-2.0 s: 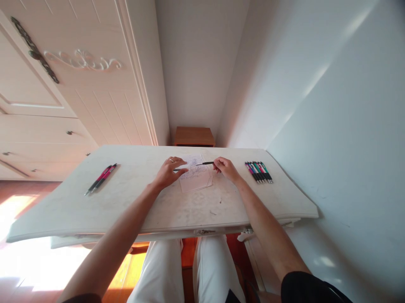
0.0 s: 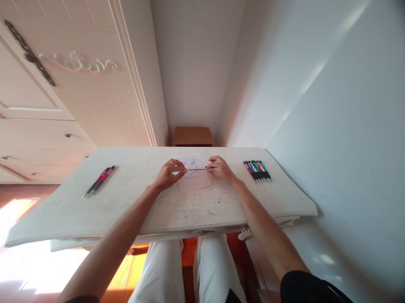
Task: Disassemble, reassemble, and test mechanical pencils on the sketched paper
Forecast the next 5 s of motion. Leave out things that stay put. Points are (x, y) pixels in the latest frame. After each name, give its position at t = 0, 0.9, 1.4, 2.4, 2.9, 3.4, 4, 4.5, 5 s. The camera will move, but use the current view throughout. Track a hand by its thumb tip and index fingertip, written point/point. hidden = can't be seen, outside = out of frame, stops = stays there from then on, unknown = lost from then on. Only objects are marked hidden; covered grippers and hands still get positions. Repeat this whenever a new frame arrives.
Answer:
black pen grip section: (211, 163) (211, 167) (203, 166) (198, 169) stops
left hand: (187, 171)/(188, 171) (181, 171)/(181, 171) (187, 172)/(188, 162) (193, 172)/(193, 171) (193, 173)/(194, 175) (192, 169)/(190, 178) (191, 167)/(190, 177) (197, 173)/(196, 174) (195, 172)/(195, 177)
right hand: (208, 170)/(206, 170) (217, 166)/(214, 164) (209, 166)/(207, 167) (205, 165)/(205, 174) (204, 166)/(206, 176) (204, 168)/(204, 175) (205, 166)/(204, 174) (206, 159)/(212, 173) (204, 162)/(209, 174)

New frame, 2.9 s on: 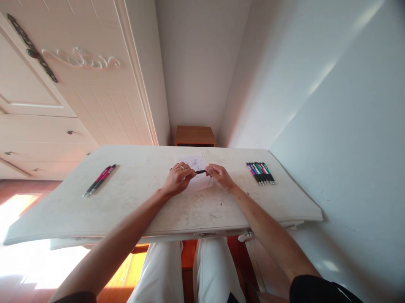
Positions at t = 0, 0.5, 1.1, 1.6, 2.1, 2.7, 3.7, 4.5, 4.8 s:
small metal pen tip: hidden hidden hidden hidden hidden hidden (204, 166) (208, 165) (215, 165)
right hand: (207, 168)/(209, 177) (207, 169)/(206, 177) (208, 167)/(206, 175) (209, 161)/(214, 175) (207, 163)/(211, 175) (207, 167)/(211, 177) (204, 169)/(203, 160) (209, 164)/(208, 163) (216, 165)/(213, 164)

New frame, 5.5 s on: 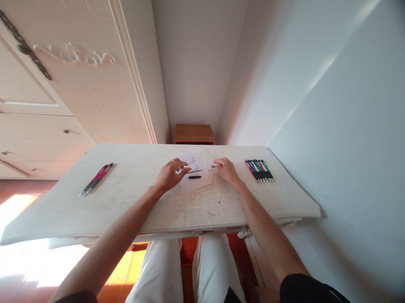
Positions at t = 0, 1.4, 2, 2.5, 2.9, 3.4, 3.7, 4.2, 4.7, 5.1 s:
white pen barrel with black end: (179, 169) (179, 169) (173, 157) (171, 160) (171, 161) (171, 160) (177, 162) stops
left hand: (188, 168)/(189, 167) (166, 162)/(171, 160) (176, 159)/(177, 159) (177, 162)/(177, 161) (178, 162)/(176, 162) (178, 161)/(176, 160) (181, 165)/(179, 163) stops
right hand: (218, 164)/(212, 164) (217, 157)/(215, 152) (213, 161)/(212, 162) (199, 165)/(195, 164) (190, 168)/(186, 169) (193, 160)/(190, 161) (193, 160)/(192, 160) (191, 162)/(190, 162) stops

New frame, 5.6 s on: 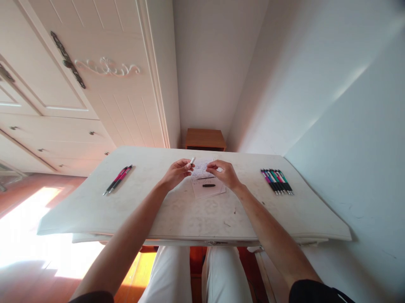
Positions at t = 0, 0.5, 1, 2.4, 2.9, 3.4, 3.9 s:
white pen barrel with black end: (190, 163) (189, 161) (193, 164) (188, 169) (191, 171) stops
thin pen refill: (206, 178) (206, 178) (206, 178) (205, 168) (205, 170) (205, 172) (204, 173)
left hand: (191, 165)/(191, 164) (189, 163)/(188, 164) (193, 166)/(192, 164) (195, 170)/(192, 167) (197, 173)/(194, 171) stops
right hand: (206, 169)/(207, 168) (206, 170)/(206, 170) (210, 177)/(209, 175) (218, 166)/(217, 169) (214, 168)/(212, 170) (213, 170)/(211, 173) (211, 171)/(209, 173)

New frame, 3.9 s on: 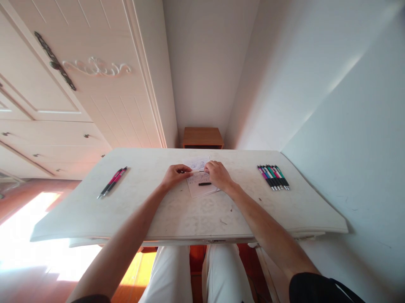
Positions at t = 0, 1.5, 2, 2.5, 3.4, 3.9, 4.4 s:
small metal pen tip: hidden (220, 171) (214, 165) (213, 165) (209, 166) (207, 169) (215, 159)
right hand: (207, 169)/(205, 172) (222, 174)/(219, 176) (214, 167)/(211, 164) (215, 167)/(210, 164) (212, 169)/(206, 167) (209, 171)/(203, 169) (215, 164)/(212, 159)

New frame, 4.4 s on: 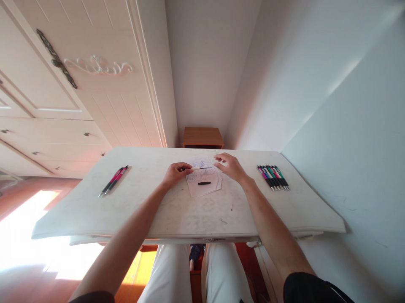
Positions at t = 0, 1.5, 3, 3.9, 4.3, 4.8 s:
black pen grip section: (204, 183) (213, 161) (204, 164) stops
left hand: (193, 170)/(191, 169) (188, 166)/(186, 164) (193, 168)/(191, 166) (193, 166)/(191, 165) (195, 169)/(194, 165) (187, 158)/(189, 165)
right hand: (215, 163)/(213, 159) (217, 160)/(217, 157) (207, 165)/(208, 164) (207, 162)/(207, 166) stops

